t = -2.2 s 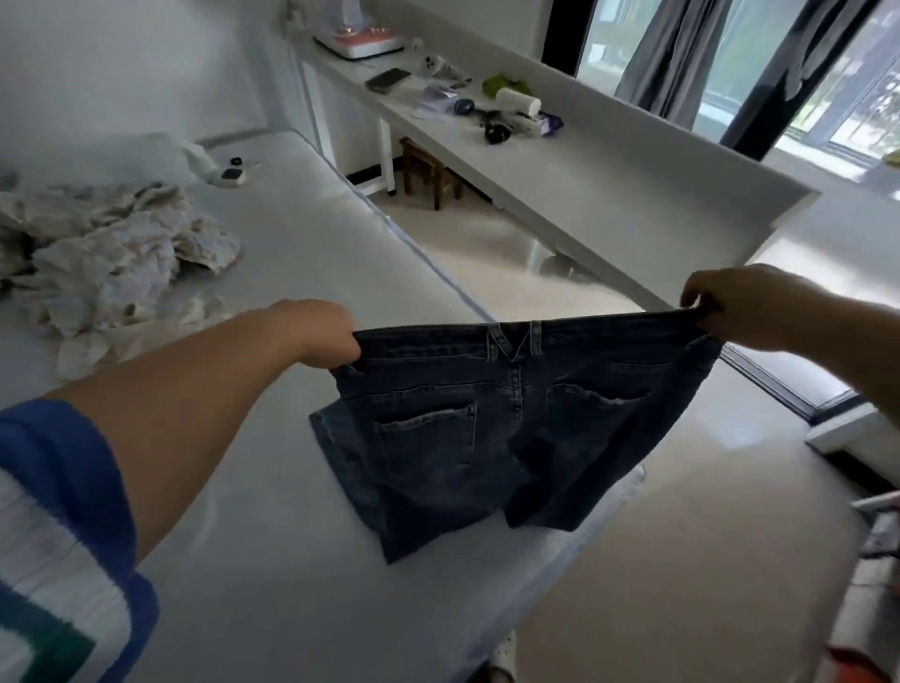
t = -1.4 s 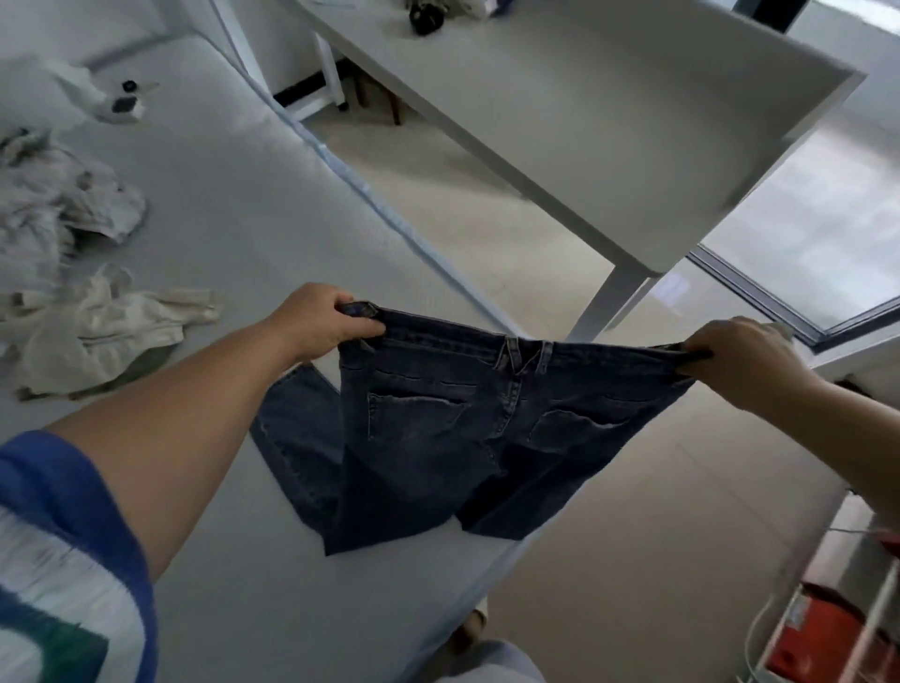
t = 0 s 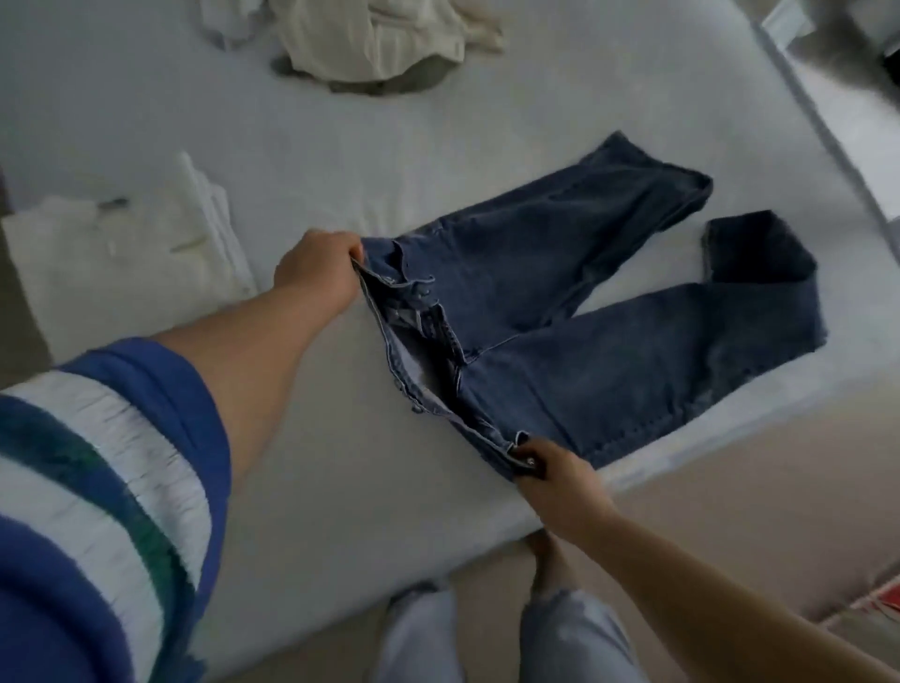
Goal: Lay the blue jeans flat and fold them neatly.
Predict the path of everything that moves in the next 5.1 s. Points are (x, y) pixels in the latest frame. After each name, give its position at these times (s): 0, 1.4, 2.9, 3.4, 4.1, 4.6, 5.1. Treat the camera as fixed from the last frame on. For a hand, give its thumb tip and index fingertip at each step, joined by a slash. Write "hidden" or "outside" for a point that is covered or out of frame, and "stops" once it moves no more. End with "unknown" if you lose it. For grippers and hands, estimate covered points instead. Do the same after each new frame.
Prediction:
blue jeans: (577, 317) (447, 357) (565, 310) (629, 270) (738, 302) (721, 312) (599, 307)
left hand: (340, 263)/(361, 264) (367, 408)/(377, 437) (636, 326)/(629, 325) (777, 274)/(738, 279) (807, 268)/(827, 257) (806, 253)/(805, 244) (632, 319)/(626, 311)
right hand: (517, 471)/(505, 447) (375, 459)/(385, 444) (761, 331)/(763, 328) (736, 324)/(744, 329) (860, 329)/(884, 316) (854, 315)/(859, 308) (731, 313)/(730, 297)

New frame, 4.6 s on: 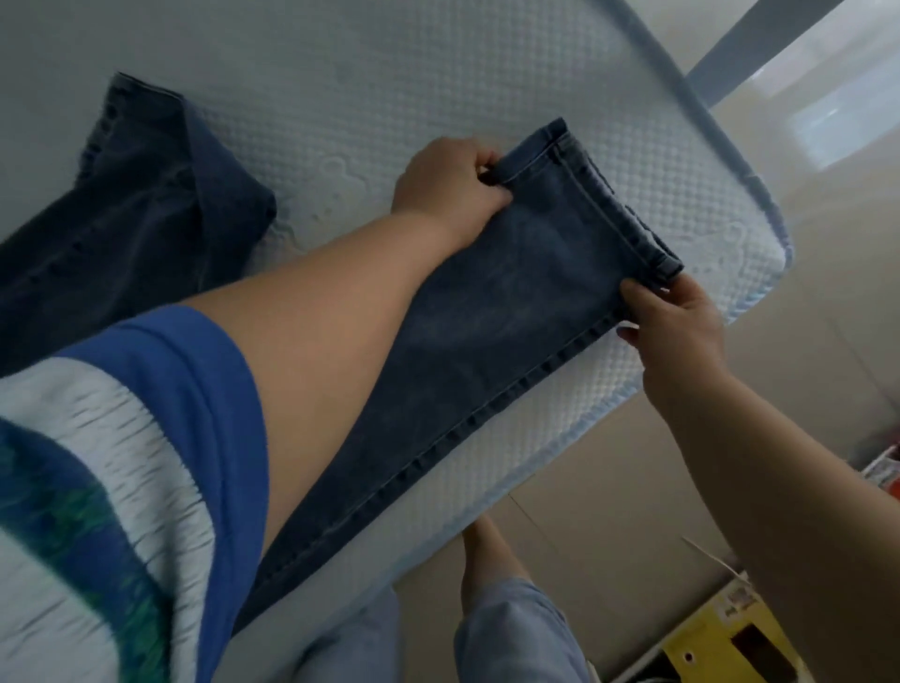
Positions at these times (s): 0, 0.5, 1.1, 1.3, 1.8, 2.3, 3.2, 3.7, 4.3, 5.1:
blue jeans: (352, 373) (134, 436) (69, 451) (92, 446) (179, 359) (262, 281) (188, 349) (101, 442) outside outside
left hand: (510, 193)/(514, 169) (209, 429)/(211, 410) (76, 379)/(80, 362) (67, 353)/(69, 337) (215, 149)/(186, 170) (265, 34)/(256, 52) (182, 226)/(160, 195) outside outside outside
right hand: (622, 279)/(628, 262) (376, 364)/(390, 321) (240, 177)/(243, 177) (331, 245)/(325, 239) (288, 82)/(283, 67) (464, 59)/(467, 52) (319, 250)/(307, 197) (93, 405)/(88, 349) outside outside

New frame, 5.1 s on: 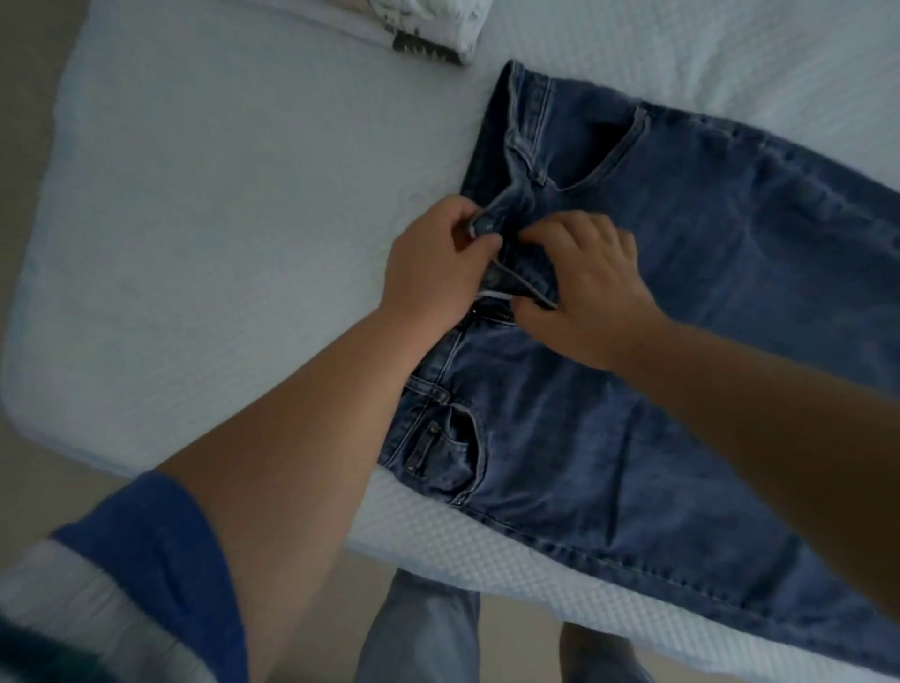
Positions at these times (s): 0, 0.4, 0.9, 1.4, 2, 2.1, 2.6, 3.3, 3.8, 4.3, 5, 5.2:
blue jeans: (675, 352) (672, 350) (657, 358) (652, 380) (650, 405) (640, 401) (630, 392) (668, 390) (687, 389) (693, 395) (794, 370) (814, 333)
left hand: (498, 231)/(489, 227) (476, 278)/(478, 254) (460, 259)/(445, 255) (448, 435)/(406, 370) (471, 432)/(456, 398) (460, 411)/(466, 409) (419, 371)/(396, 366) (454, 285)/(435, 282) (473, 355)/(483, 298) (486, 254)/(479, 264) (459, 446)/(468, 385) (507, 258)/(508, 248)
right hand: (516, 295)/(525, 233) (502, 278)/(512, 230) (490, 308)/(487, 267) (465, 466)/(474, 436) (459, 448)/(468, 423) (472, 446)/(488, 431) (442, 488)/(460, 438) (500, 527)/(528, 476) (545, 546)/(552, 494) (536, 545)/(546, 497) (697, 433)/(693, 402) (785, 298)/(783, 291)

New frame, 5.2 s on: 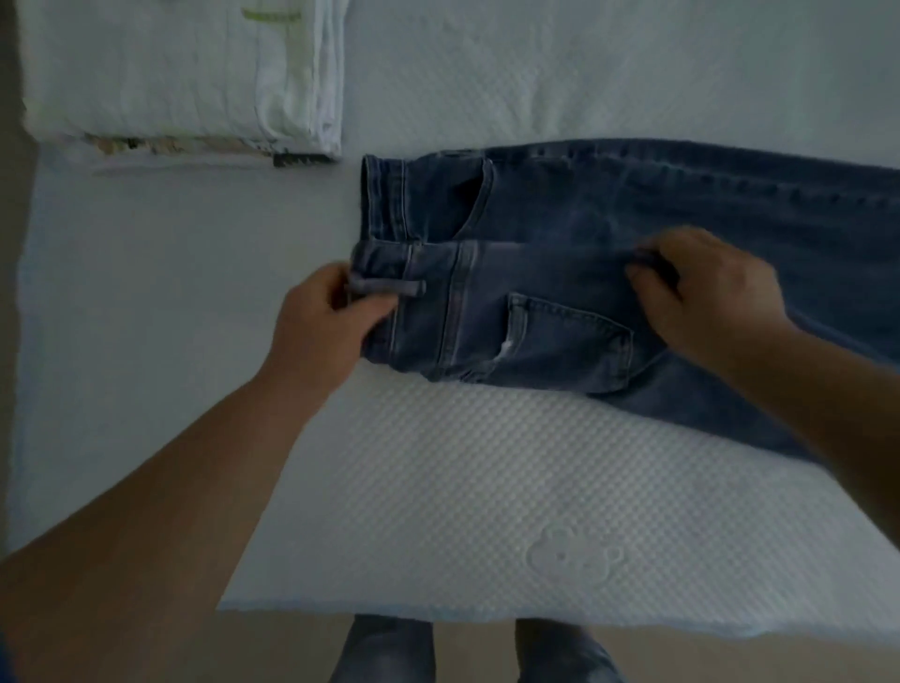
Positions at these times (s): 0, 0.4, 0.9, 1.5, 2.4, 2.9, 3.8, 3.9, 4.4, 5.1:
blue jeans: (647, 282) (638, 253) (730, 260) (810, 267) outside outside outside outside (851, 263) (733, 247)
left hand: (395, 300)/(392, 291) (396, 170)/(381, 179) (549, 291)/(532, 236) (896, 274)/(886, 243) outside outside outside outside (730, 195)/(713, 170) (699, 169)/(696, 139)
right hand: (630, 260)/(633, 254) (574, 156)/(582, 144) (731, 345)/(739, 311) outside outside outside outside outside (897, 335)/(881, 308) (801, 349)/(810, 321)

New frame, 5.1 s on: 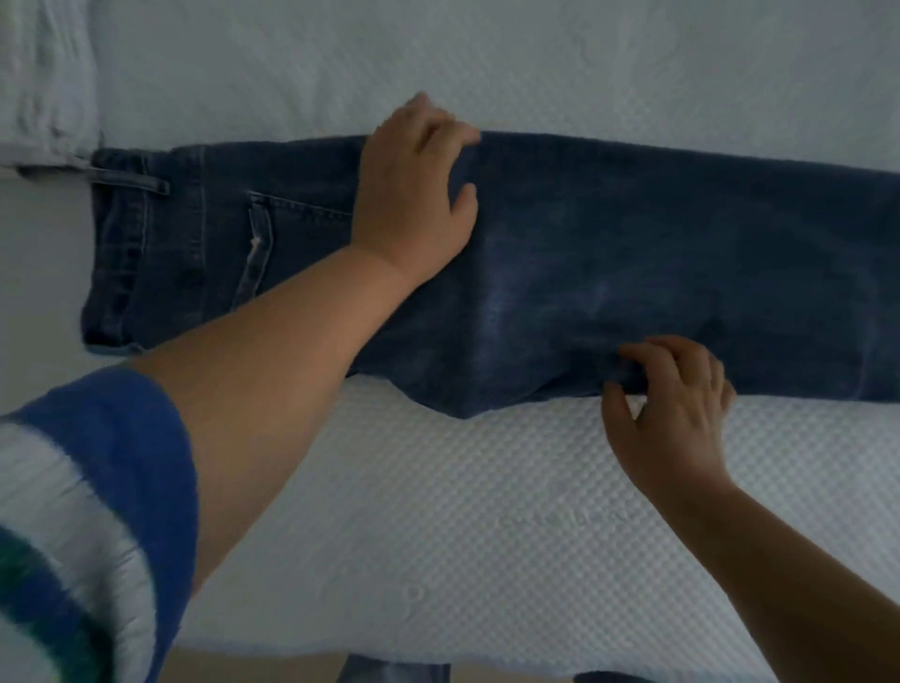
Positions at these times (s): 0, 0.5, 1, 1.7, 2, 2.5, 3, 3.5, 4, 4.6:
blue jeans: (520, 268) (478, 261) (456, 264) (462, 266) (483, 271) (488, 270) (459, 254) (434, 249) (439, 258) (406, 261)
left hand: (461, 177)/(463, 140) (398, 348)/(352, 237) (376, 309)/(334, 226) (417, 412)/(423, 351) (437, 422)/(440, 388) (447, 405)/(445, 390) (408, 350)/(374, 363) (400, 304)/(400, 323) (401, 298)/(378, 323) (182, 272)/(204, 263)
right hand: (610, 385)/(621, 352) (500, 376)/(506, 372) (425, 425)/(458, 389) (495, 436)/(501, 400) (586, 403)/(588, 356) (521, 419)/(512, 370) (480, 343)/(486, 348) (443, 317)/(464, 321) (474, 299)/(466, 276) (394, 369)/(421, 286)

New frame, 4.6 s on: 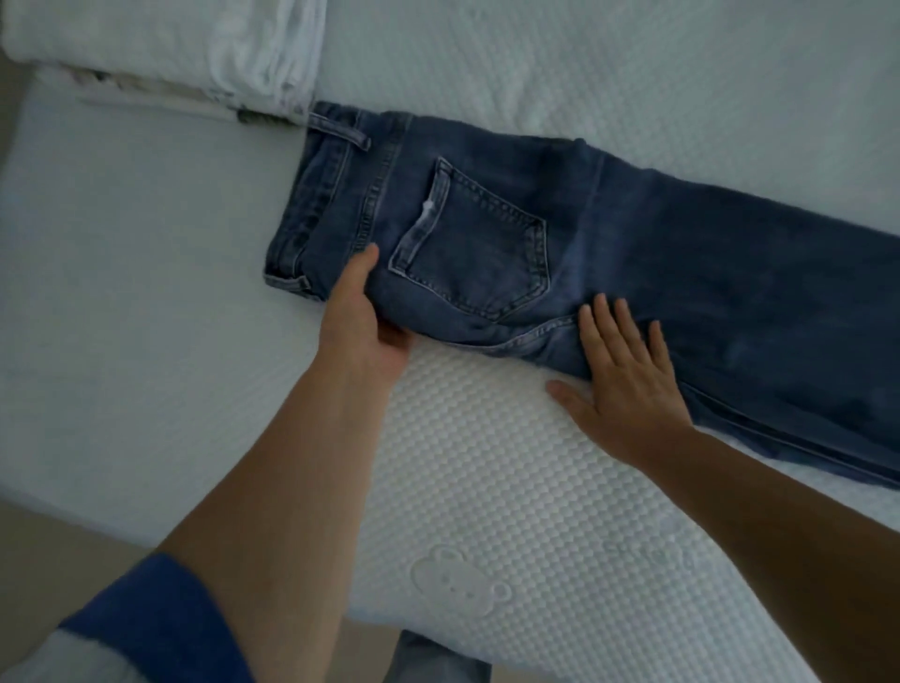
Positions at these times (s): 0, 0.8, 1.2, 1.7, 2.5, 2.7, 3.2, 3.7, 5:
blue jeans: (598, 275) (767, 319) (806, 336) (795, 334) (851, 365) (855, 362) outside (760, 333) (673, 285)
left hand: (390, 241)/(402, 236) (617, 366)/(640, 310) (672, 396)/(682, 330) (669, 337)/(644, 233) (806, 458)/(782, 447) (789, 463)/(760, 469) (868, 342)/(891, 362) (824, 419)/(841, 355) (559, 233)/(595, 295)
right hand: (550, 374)/(588, 300) (652, 411)/(668, 347) (736, 278)/(753, 255) (753, 320)/(793, 280) outside outside outside (893, 483)/(895, 461) (571, 285)/(568, 262)

